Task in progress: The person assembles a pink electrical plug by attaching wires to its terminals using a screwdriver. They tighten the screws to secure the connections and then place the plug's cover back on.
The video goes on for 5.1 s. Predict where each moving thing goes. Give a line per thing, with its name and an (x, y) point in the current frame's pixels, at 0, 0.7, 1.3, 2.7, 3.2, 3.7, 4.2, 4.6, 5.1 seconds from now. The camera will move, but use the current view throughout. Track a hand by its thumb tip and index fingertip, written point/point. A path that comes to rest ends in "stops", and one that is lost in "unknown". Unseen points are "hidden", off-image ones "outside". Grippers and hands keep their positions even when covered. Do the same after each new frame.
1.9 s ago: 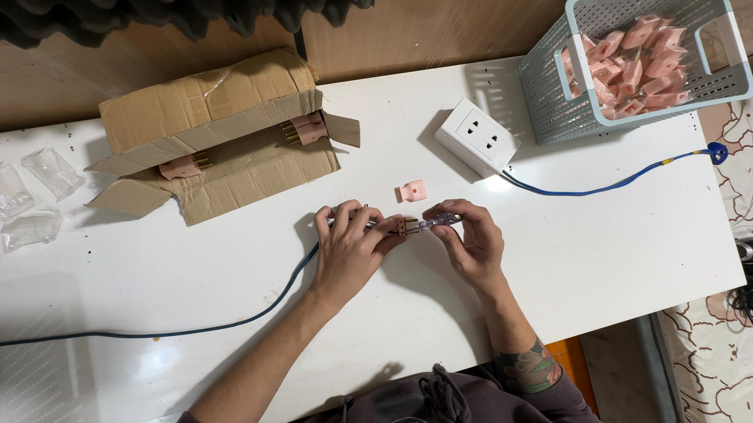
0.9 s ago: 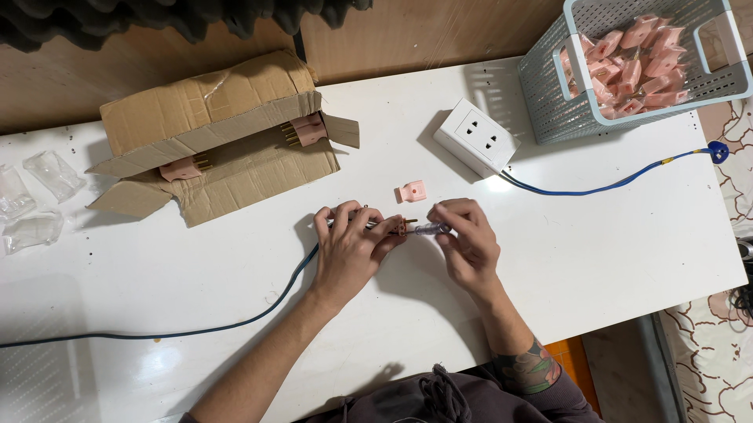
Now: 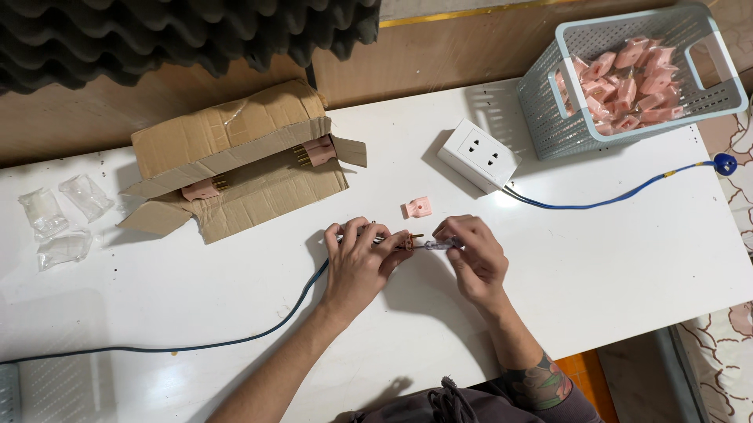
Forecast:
clear-handled tester screwdriver: (433, 246) (435, 245) (434, 245) hidden hidden (482, 216) (463, 202) (469, 195) (469, 195)
pink plug body with brass pins: (405, 242) (404, 243) (404, 242) hidden hidden (403, 259) (417, 265) (417, 265) (408, 250)
dark blue cable with stripped ends: (254, 337) (253, 338) (252, 338) hidden hidden hidden (261, 375) (261, 375) (268, 350)

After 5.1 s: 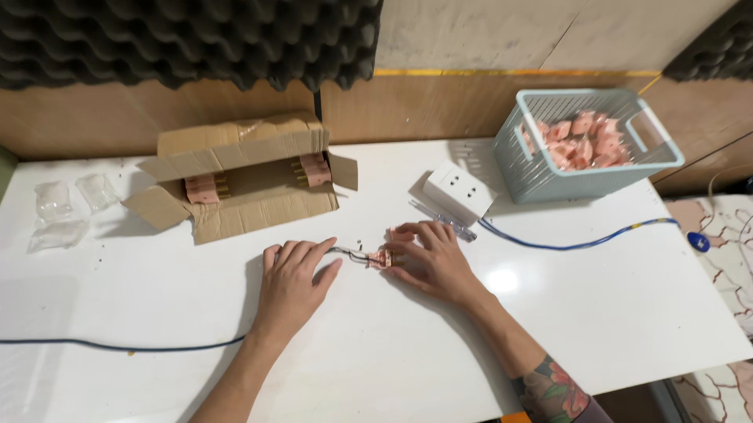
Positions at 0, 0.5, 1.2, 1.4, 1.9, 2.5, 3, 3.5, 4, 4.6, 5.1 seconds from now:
pink plug cover: (397, 234) (397, 234) (397, 234) (397, 234) (397, 234) (397, 234) (397, 234) (397, 234) (397, 234) (404, 235) (385, 258)
dark blue cable with stripped ends: (224, 344) (220, 351) (189, 370) (189, 370) (191, 373) (224, 371) (227, 349) stops
left hand: (340, 263)/(334, 241) (327, 259)/(332, 251) (314, 266)/(319, 264) (312, 267)/(318, 263) (290, 255)/(295, 250) (245, 253)/(240, 235) (292, 242)/(282, 218) (382, 281)/(380, 237) (347, 248)/(349, 230) (377, 275)/(373, 243) (373, 277)/(370, 233)
right hand: (386, 273)/(389, 248) (387, 269)/(392, 248) (391, 271)/(395, 250) (389, 272)/(391, 252) (394, 273)/(396, 255) (393, 274)/(392, 250) (393, 275)/(390, 247) (395, 275)/(394, 245) (434, 230)/(416, 214) (408, 245)/(404, 225) (389, 267)/(386, 252)

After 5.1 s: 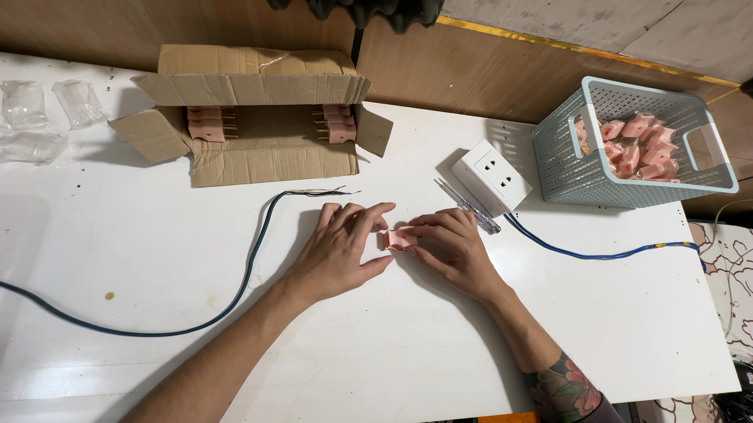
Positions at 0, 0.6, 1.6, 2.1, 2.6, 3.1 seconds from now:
clear-handled tester screwdriver: (469, 207) (469, 207) (469, 207) (469, 207) (468, 205) (484, 199)
pink plug cover: (400, 237) (397, 240) (417, 221) (430, 209) stops
left hand: (387, 258)/(393, 210) (386, 254)/(395, 211) (375, 249)/(381, 192) (385, 255)/(393, 212) (392, 257)/(399, 234) (392, 256)/(399, 231)
right hand: (407, 250)/(406, 233) (405, 254)/(403, 235) (422, 237)/(423, 218) (435, 225)/(437, 205) (471, 217)/(480, 205) (487, 210)/(496, 199)

